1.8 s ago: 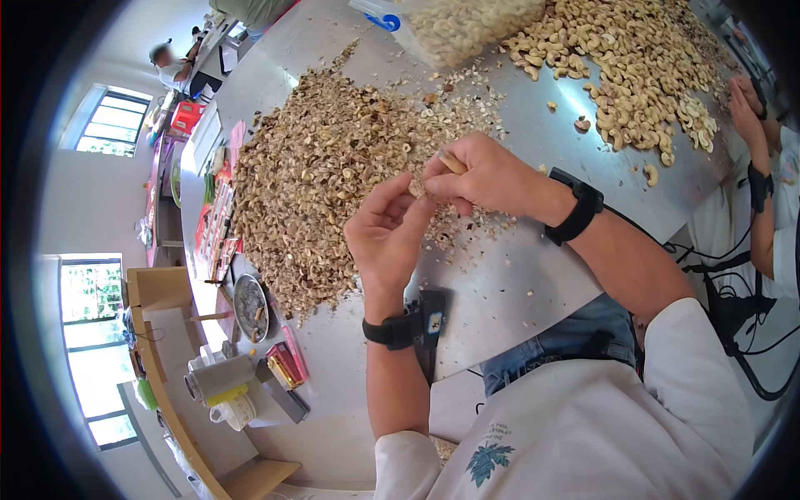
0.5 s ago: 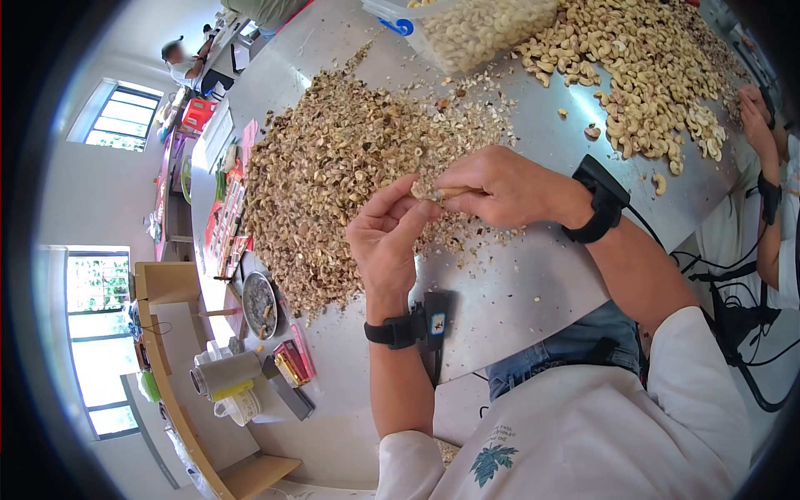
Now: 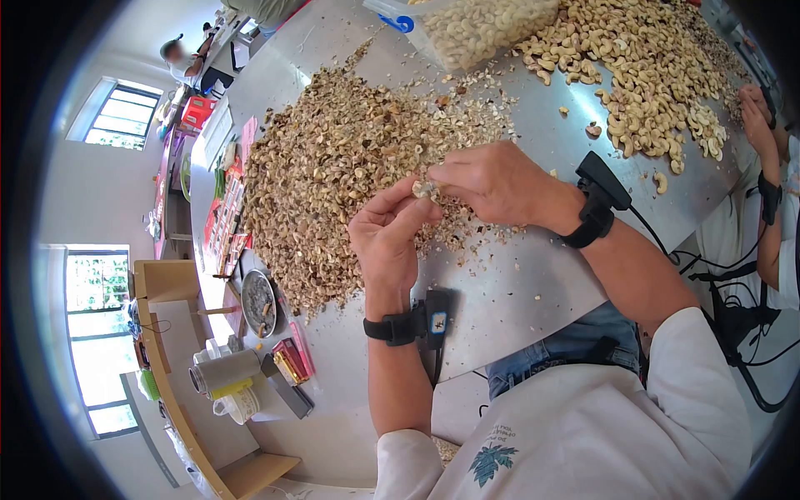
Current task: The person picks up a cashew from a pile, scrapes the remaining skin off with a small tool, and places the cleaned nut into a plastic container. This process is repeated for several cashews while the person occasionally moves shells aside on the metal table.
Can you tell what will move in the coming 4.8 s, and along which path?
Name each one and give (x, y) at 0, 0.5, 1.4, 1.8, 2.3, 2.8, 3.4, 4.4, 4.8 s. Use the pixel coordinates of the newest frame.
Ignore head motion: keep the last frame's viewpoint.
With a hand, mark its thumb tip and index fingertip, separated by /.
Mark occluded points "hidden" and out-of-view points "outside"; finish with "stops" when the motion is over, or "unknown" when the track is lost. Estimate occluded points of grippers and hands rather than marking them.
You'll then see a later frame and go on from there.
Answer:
pale cashew nut: (420, 189) (420, 187) (414, 188) (413, 189) (413, 192) (414, 190) (416, 191) (411, 190) (403, 186)
small wooden-handled scraping knife: (439, 185) (450, 189) (431, 159) (435, 185) (438, 180) (451, 161) (448, 161) (448, 164) (437, 183)
left hand: (420, 202)/(416, 179) (421, 205)/(414, 178) (407, 197)/(415, 181) (410, 199)/(407, 183) (414, 199)/(404, 185) (415, 199)/(405, 188) (418, 199)/(406, 189) (414, 200)/(397, 190) (406, 195)/(395, 181)
right hand: (447, 192)/(442, 181) (451, 200)/(451, 198) (446, 170)/(449, 161) (439, 193)/(449, 192) (438, 194)/(453, 192) (448, 173)/(464, 177) (445, 172)/(460, 179) (442, 179)/(458, 179) (439, 192)/(448, 186)

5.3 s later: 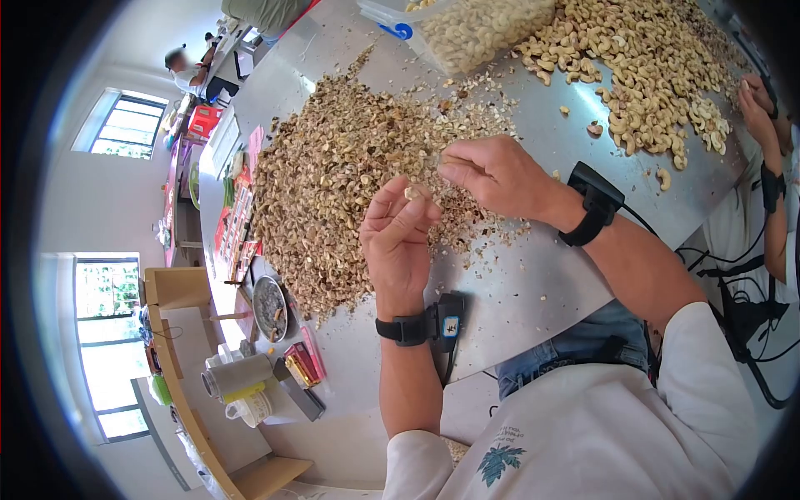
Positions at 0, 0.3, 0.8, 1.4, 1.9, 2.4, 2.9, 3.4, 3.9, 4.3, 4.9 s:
pale cashew nut: (411, 192) (413, 188) (415, 192) (419, 193) (421, 194) (422, 194) (420, 192) (420, 188) (424, 188) (426, 189) (435, 192)
small wooden-handled scraping knife: (449, 160) (441, 185) (443, 189) (453, 183) (450, 190) (455, 185) (450, 177) (450, 192) (462, 161) (456, 185) (448, 166)
left hand: (412, 201)/(409, 182) (407, 200)/(411, 178) (406, 199)/(412, 180) (409, 202)/(413, 186) (411, 202)/(414, 188) (412, 201)/(416, 188) (412, 204)/(413, 182) (415, 202)/(416, 180) (417, 202)/(422, 180) (418, 201)/(423, 182) (429, 202)/(434, 189)
right hand: (449, 171)/(464, 175) (444, 192)/(452, 186) (448, 199)/(458, 192) (454, 195)/(471, 188) (453, 200)/(467, 194) (454, 199)/(473, 198) (447, 189)/(459, 186) (454, 205)/(463, 200) (457, 176)/(475, 177) (455, 198)/(478, 190) (442, 181)/(461, 193)

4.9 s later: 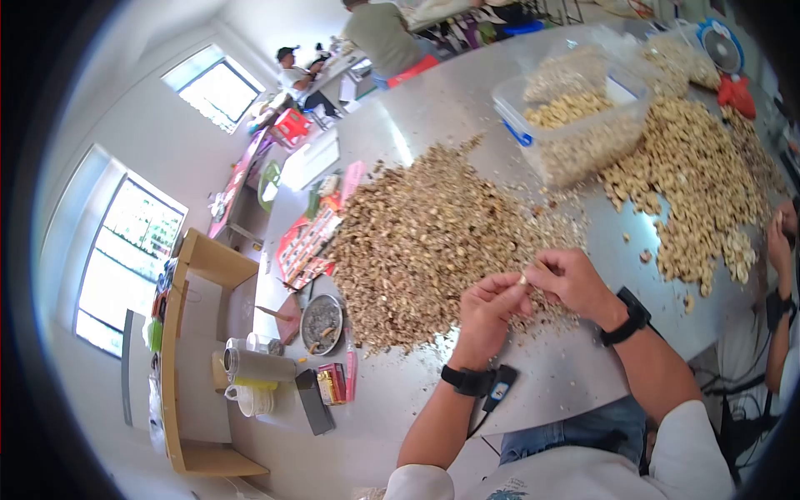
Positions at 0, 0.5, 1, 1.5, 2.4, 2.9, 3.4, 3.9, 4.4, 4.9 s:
small wooden-handled scraping knife: (538, 264) (535, 267) (537, 268) (537, 268) (536, 268) (542, 273) (552, 246) (568, 196) (560, 213) (565, 213)
right hand: (531, 274)/(540, 286) (528, 275)/(541, 286) (529, 275)/(537, 286) (528, 277)/(540, 286) (528, 279)/(537, 288) (530, 280)/(536, 296) (544, 247)/(542, 260) (566, 157)/(537, 154) (558, 221)/(561, 219) (562, 221)/(566, 218)

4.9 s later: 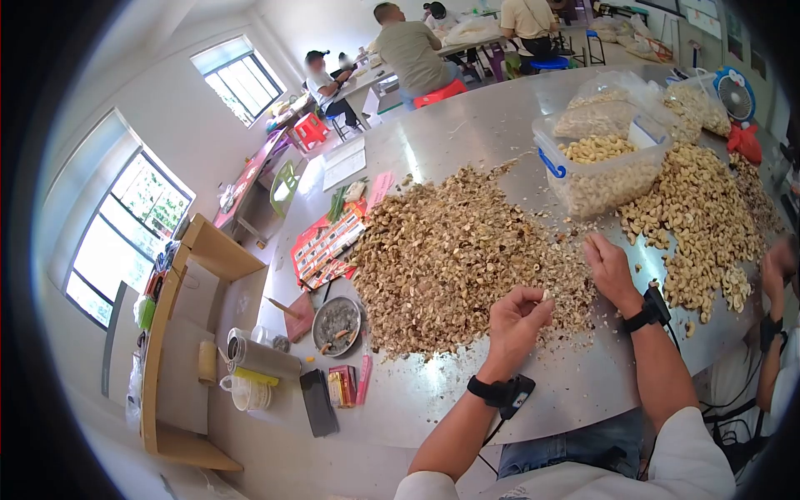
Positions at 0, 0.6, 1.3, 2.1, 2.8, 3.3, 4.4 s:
pale cashew nut: (546, 295) (547, 295) (516, 283) (520, 284) (524, 284) (533, 288) (533, 289)
small wooden-handled scraping knife: (590, 240) (589, 241) (498, 283) (421, 291) (574, 227) (587, 236) (576, 243)
left hand: (550, 304)/(547, 300) (551, 303)/(547, 299) (519, 290)/(516, 288) (514, 287)/(512, 277) (529, 290)/(527, 290) (536, 294)/(535, 293) (537, 295)/(535, 294)
right hand: (587, 246)/(590, 245) (587, 249)/(590, 242) (492, 258)/(477, 245) (404, 272)/(393, 276) (571, 233)/(568, 249) (583, 242)/(588, 248) (577, 253)/(583, 252)

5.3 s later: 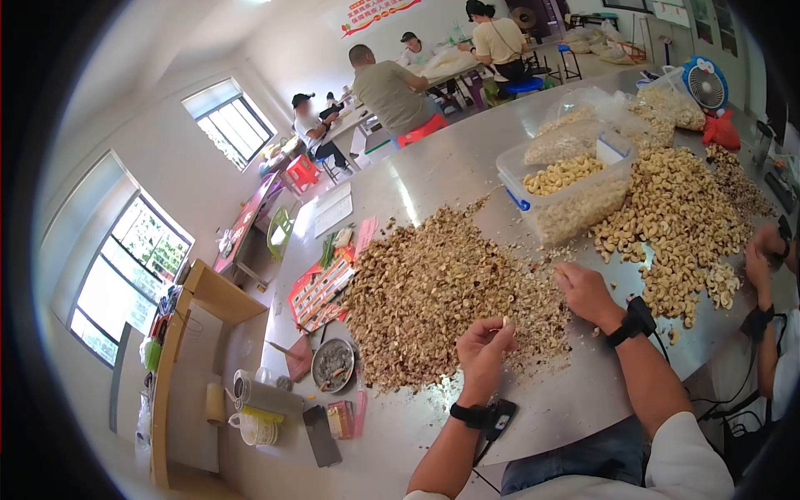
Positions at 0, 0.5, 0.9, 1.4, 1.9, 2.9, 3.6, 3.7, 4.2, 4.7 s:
small wooden-handled scraping knife: hidden hidden (524, 310) (520, 303) (531, 310) (529, 311) (533, 302) stops
left hand: (508, 327)/(505, 325) (501, 321)/(500, 319) (499, 319)/(496, 314) (504, 325)/(502, 319) (523, 333)/(523, 324) (505, 327)/(506, 316) (501, 325)/(497, 309) (502, 326)/(499, 311) stops
right hand: (558, 277)/(561, 275) (550, 287)/(552, 284) (528, 318)/(526, 308) (526, 316)/(527, 308) (527, 318)/(531, 321) (524, 320)/(531, 328) (529, 306)/(538, 318) stops

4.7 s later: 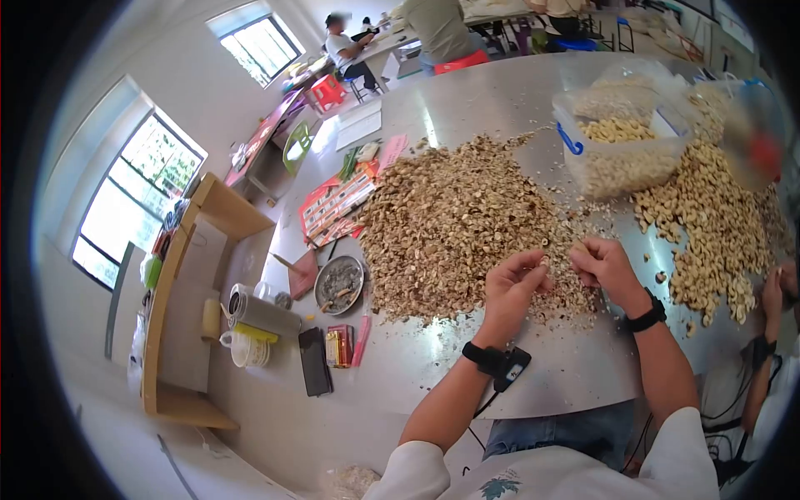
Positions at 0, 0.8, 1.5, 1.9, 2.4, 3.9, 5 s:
pale cashew nut: (545, 261) (541, 260) (681, 372) hidden hidden (542, 254) (553, 257)
small wooden-handled scraping knife: (580, 249) (582, 248) hidden hidden hidden (560, 259) (577, 251)
left hand: (541, 266)/(542, 254) (538, 265)/(539, 255) (691, 396)/(744, 385) (717, 387)/(751, 372) (537, 248)/(541, 239) (536, 258)/(533, 251) (551, 265)/(534, 243)
right hand: (573, 251)/(577, 264) (576, 248)/(579, 266) (584, 241)/(588, 262) (586, 239)/(584, 255) (586, 238)/(586, 254) (564, 269)/(571, 267) (576, 257)/(583, 261)

